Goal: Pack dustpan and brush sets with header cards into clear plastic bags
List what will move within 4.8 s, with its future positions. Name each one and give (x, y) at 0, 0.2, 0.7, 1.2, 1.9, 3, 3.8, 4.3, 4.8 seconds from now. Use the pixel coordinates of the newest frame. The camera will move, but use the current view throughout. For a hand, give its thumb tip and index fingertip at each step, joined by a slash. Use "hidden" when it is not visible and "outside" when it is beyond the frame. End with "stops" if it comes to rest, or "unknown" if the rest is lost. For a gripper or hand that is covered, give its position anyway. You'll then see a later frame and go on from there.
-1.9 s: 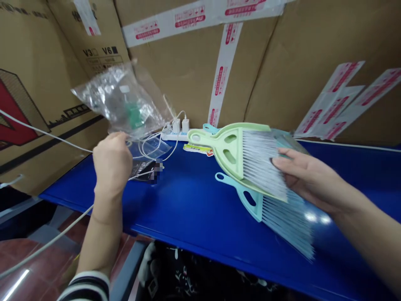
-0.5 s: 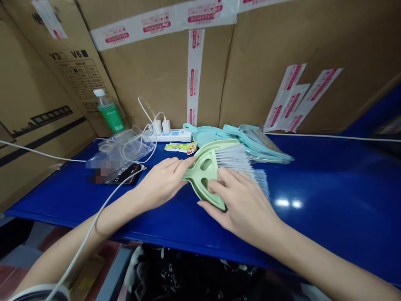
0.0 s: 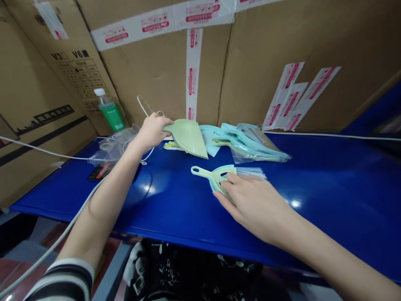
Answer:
green dustpan: (188, 137) (199, 135) (207, 137) (190, 132) stops
green brush with grey bristles: (227, 179) (229, 177) (228, 179) (230, 180) (234, 189) stops
light blue dustpan: (251, 142) (251, 142) (251, 142) (251, 142) (221, 143) (188, 170) (195, 175) (196, 176) (200, 189)
light blue brush: hidden hidden hidden hidden (219, 142) (186, 169) (191, 175) (192, 175) (195, 187)
yellow-green header card: hidden hidden hidden hidden (232, 143) (194, 168) (198, 173) (199, 174) (207, 131)
clear plastic bag: (257, 145) (257, 145) (257, 145) (257, 145) (228, 146) (190, 174) (194, 180) (198, 182) (201, 194)
left hand: (168, 133)/(173, 126) (178, 128)/(184, 126) (187, 130)/(199, 127) (218, 123)/(229, 115) (192, 145)/(209, 139) (152, 171)/(170, 165) (153, 176)/(172, 170) (154, 175)/(177, 168) (156, 180)/(182, 178)
right hand: (215, 189)/(226, 199) (217, 189)/(231, 200) (205, 192)/(200, 172) (209, 186)/(203, 173) (236, 158)/(241, 162) (230, 177)/(237, 180) (201, 164)/(216, 176) (206, 169)/(202, 154) (227, 134)/(220, 106)

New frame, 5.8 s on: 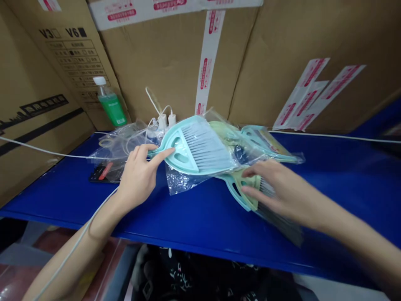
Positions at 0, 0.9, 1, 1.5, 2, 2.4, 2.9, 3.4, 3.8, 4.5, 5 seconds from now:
green brush with grey bristles: (258, 192) (291, 194) (303, 195) (335, 201) stops
light blue brush: (246, 202) (295, 182) (291, 196) (317, 187) (317, 187) (317, 187) (317, 187) (317, 187) hidden hidden hidden
light blue dustpan: (194, 149) (207, 170) (208, 170) (213, 174) (224, 171) (226, 161) (218, 181) (233, 168) (229, 132) (211, 129) (224, 136)
light blue brush: (191, 148) (205, 168) (205, 170) (210, 172) (224, 170) (225, 160) (217, 181) (236, 173) (295, 175) (322, 205) (319, 193)
clear plastic bag: (204, 156) (216, 178) (217, 178) (214, 182) (221, 181) (117, 130) (122, 145) stops
left hand: (151, 161)/(172, 150) (161, 171)/(185, 164) (163, 172)/(186, 166) (170, 173)/(185, 170) (177, 198)/(195, 193) (113, 153)/(124, 153) (183, 182)/(185, 162) (206, 181)/(202, 161) (198, 140)/(200, 128) (190, 120)/(195, 118) (201, 123)/(209, 122)
right hand: (239, 185)/(243, 182) (272, 192)/(270, 189) (280, 187)/(277, 181) (232, 165)/(221, 158) (242, 161)/(227, 153) (245, 155)/(235, 146) (236, 171)/(222, 160) (220, 196)/(229, 198) (261, 168)/(269, 179) (290, 171)/(296, 180) (279, 155)/(266, 152)

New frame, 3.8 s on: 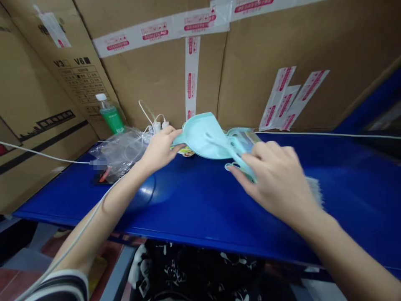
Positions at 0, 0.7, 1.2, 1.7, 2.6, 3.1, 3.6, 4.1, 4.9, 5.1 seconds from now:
light blue brush: (249, 167) (281, 193) (282, 185) stops
light blue dustpan: (243, 140) (243, 140) (243, 140) (248, 141) (194, 167) (187, 171) (186, 173) (187, 174) (191, 195) (189, 195)
light blue brush: (243, 141) (243, 141) (243, 141) (246, 140) (191, 167) (184, 171) (184, 172) (185, 172) (191, 193) (190, 193)
yellow-green header card: (253, 138) (253, 138) (253, 138) (258, 138) (204, 167) (192, 171) (192, 172) (192, 173) (169, 144) (166, 149)
clear plastic bag: (249, 142) (249, 142) (249, 142) (253, 144) (197, 174) (188, 176) (190, 177) (188, 179) (198, 203) (196, 202)
left hand: (183, 144)/(185, 133) (180, 127)/(185, 125) (191, 128)/(199, 127) (226, 139)/(233, 133) (159, 169)/(176, 161) (152, 172)/(169, 166) (154, 173)/(170, 165) (152, 173)/(172, 165) (160, 184)/(179, 179) (158, 182)/(178, 179)
right hand: (228, 164)/(238, 174) (259, 166)/(267, 174) (258, 154)/(249, 152) (266, 148)/(254, 151) (227, 172)/(228, 181) (210, 162)/(209, 165) (204, 162)/(215, 175) (202, 166)/(194, 154) (184, 144)/(169, 134) (182, 141)/(172, 141)

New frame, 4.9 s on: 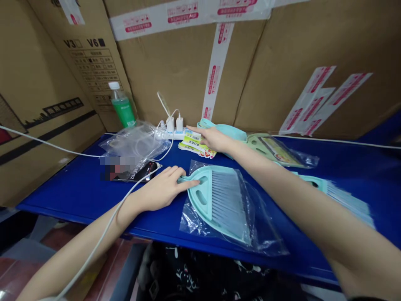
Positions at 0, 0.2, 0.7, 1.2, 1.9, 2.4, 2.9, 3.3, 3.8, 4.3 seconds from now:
light blue dustpan: (218, 201) (217, 200) (214, 174) (218, 172) (219, 164) (220, 172) (230, 163) (213, 128) (220, 132) (235, 139)
light blue brush: (214, 197) (213, 197) (210, 172) (214, 170) (217, 163) (218, 172) (231, 166) (333, 176) (352, 212) (345, 210)
clear plastic bag: (231, 211) (229, 210) (223, 180) (229, 178) (134, 142) stops
left hand: (179, 184)/(199, 181) (177, 182)/(198, 180) (175, 171)/(190, 163) (188, 186)/(206, 183) (129, 159)/(133, 160) (189, 177)/(190, 166) (197, 170)/(200, 156) (189, 127)/(192, 119) (198, 121)/(203, 118) (214, 127)/(221, 126)
right hand: (201, 142)/(185, 130) (200, 139)/(188, 138) (236, 162)/(229, 147) (233, 168)/(230, 144) (240, 162)/(241, 139) (248, 157)/(241, 138) (215, 184)/(219, 184) (302, 183)/(309, 194) (302, 158)/(300, 164) (286, 155)/(275, 163)

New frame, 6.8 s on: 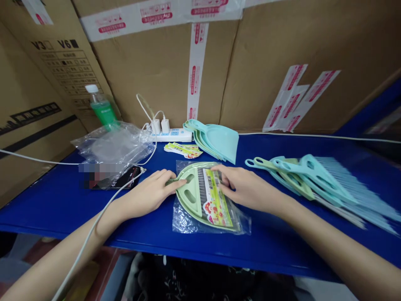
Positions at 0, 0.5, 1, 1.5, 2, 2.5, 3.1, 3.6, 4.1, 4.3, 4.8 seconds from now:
green dustpan: (204, 195) (205, 191) (207, 192) (209, 195) (210, 207) (203, 192) (205, 176) (224, 148) (204, 171) (201, 178) (203, 178)
green brush with grey bristles: (200, 193) (201, 188) (202, 190) (204, 193) (205, 204) (198, 189) (201, 174) (223, 147) (202, 170) (198, 177) (203, 179)
yellow-green header card: (217, 198) (217, 193) (215, 193) (239, 195) (190, 146) (192, 150) stops
clear plastic bag: (210, 201) (213, 195) (216, 196) (217, 200) (218, 214) (207, 196) (211, 182) (140, 120) (108, 147) stops
left hand: (169, 187)/(186, 184) (166, 184)/(186, 179) (168, 185)/(186, 180) (169, 187)/(187, 183) (175, 196)/(189, 190) (168, 183)/(181, 178) (171, 179)/(182, 173) (112, 156)/(129, 143) (125, 155)/(119, 164) (167, 178)/(166, 158) (185, 194)/(185, 172)
right hand: (221, 183)/(210, 173) (222, 178)/(235, 189) (225, 172)/(224, 180) (230, 184)/(215, 165) (188, 146)/(174, 132) (201, 150)/(200, 150) (217, 174)/(209, 157) (234, 152)/(227, 136) (216, 170)/(211, 154) (213, 174)/(206, 160) (199, 203)/(201, 200)

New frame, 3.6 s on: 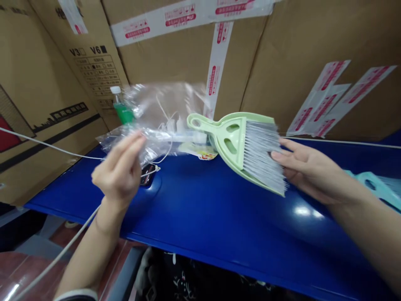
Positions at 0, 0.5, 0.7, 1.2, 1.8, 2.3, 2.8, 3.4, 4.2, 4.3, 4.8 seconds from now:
green brush with grey bristles: (335, 195) (335, 195) (335, 195) (335, 195) (335, 195) (335, 195) (335, 195) (335, 195) (325, 190) (318, 187) hidden
light blue brush: (379, 188) (379, 188) (379, 188) (379, 188) (379, 188) (379, 188) (379, 188) (379, 188) (353, 192) (337, 186) (308, 176)
green dustpan: (246, 150) (222, 173) (218, 180) (221, 180) (250, 168) (250, 140) (244, 139) (245, 139) (244, 141) stops
green brush with grey bristles: (246, 149) (220, 171) (215, 179) (222, 181) (255, 172) outside (390, 191) outside (367, 184) (352, 180) (324, 170)
clear plastic bag: (164, 119) (130, 143) stops
left hand: (136, 152)/(152, 140) (144, 152)/(137, 160) (184, 177)/(182, 157) (202, 194)/(202, 172) (231, 179)/(233, 156) (227, 130)/(230, 123) (217, 123)/(228, 125) (217, 125)/(229, 127) (217, 128)/(230, 127) stops
right hand: (259, 155)/(249, 138) (237, 172)/(229, 156) (232, 176)/(223, 162) (216, 205)/(218, 203) (232, 191)/(258, 203) (377, 161)/(394, 179) (358, 191)/(374, 199) (390, 192)/(397, 207) (335, 183)/(347, 196) (324, 181)/(336, 192) (300, 177)/(309, 178)

